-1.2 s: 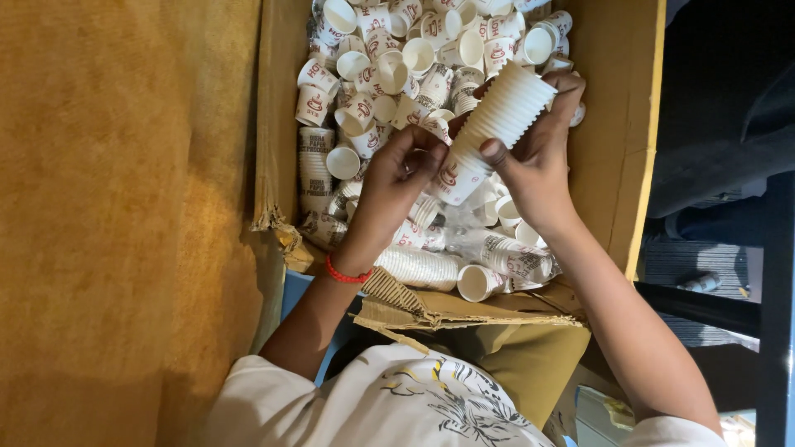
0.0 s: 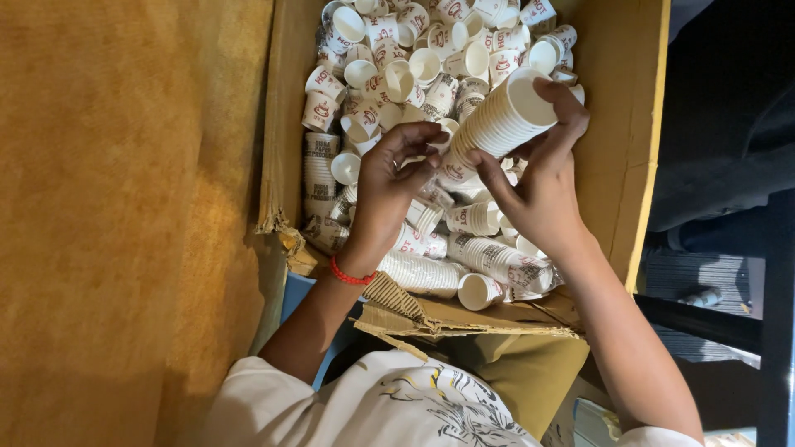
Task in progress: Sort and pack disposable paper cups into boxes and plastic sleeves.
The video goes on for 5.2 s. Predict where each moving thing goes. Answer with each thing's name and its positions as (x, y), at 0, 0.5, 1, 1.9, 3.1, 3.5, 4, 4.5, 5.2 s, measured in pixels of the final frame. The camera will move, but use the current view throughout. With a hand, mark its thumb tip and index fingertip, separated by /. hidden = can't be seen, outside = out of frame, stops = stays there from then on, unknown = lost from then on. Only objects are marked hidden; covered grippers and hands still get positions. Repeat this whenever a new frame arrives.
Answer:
stack of white paper cups: (497, 127) (517, 111) (496, 123) (453, 167) (442, 178) (432, 169) (435, 175) (459, 179) (446, 194)
clear printed plastic sleeve: (450, 176) (432, 155) (426, 155) (428, 251) (425, 275) (422, 264) (417, 261) (444, 228) (426, 266)
left hand: (437, 159)/(436, 134) (418, 171)/(409, 105) (477, 192)/(449, 133) (442, 189)/(437, 138) (479, 218)/(416, 117) (473, 205)/(418, 114) (466, 195)/(419, 115) (474, 222)/(455, 134) (479, 203)/(431, 113)
right hand: (470, 158)/(543, 97) (502, 132)/(585, 77) (484, 139)/(543, 88) (440, 224)/(471, 111) (467, 192)/(465, 191) (483, 166)/(487, 151) (465, 229)/(471, 188) (473, 144)/(468, 105) (471, 169)/(464, 111)

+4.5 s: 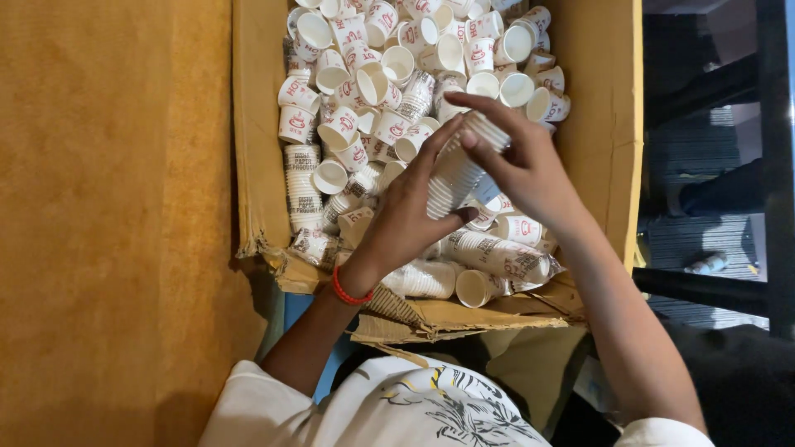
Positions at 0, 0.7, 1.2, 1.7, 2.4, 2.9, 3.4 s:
stack of white paper cups: (460, 168) (446, 183) (433, 182) (428, 187) (476, 196) outside outside
clear printed plastic sleeve: (445, 217) (426, 256) (426, 246) (427, 248) (465, 277) outside outside
left hand: (476, 211)/(455, 121) (480, 191)/(430, 100) (440, 157)/(411, 96) (425, 154)/(412, 107) (404, 201)/(427, 140) (497, 403)/(481, 420) outside
right hand: (473, 131)/(468, 91) (471, 157)/(464, 96) (441, 199)/(462, 185) (439, 203)/(470, 167) (499, 184)/(520, 179) (567, 445)/(582, 437) outside

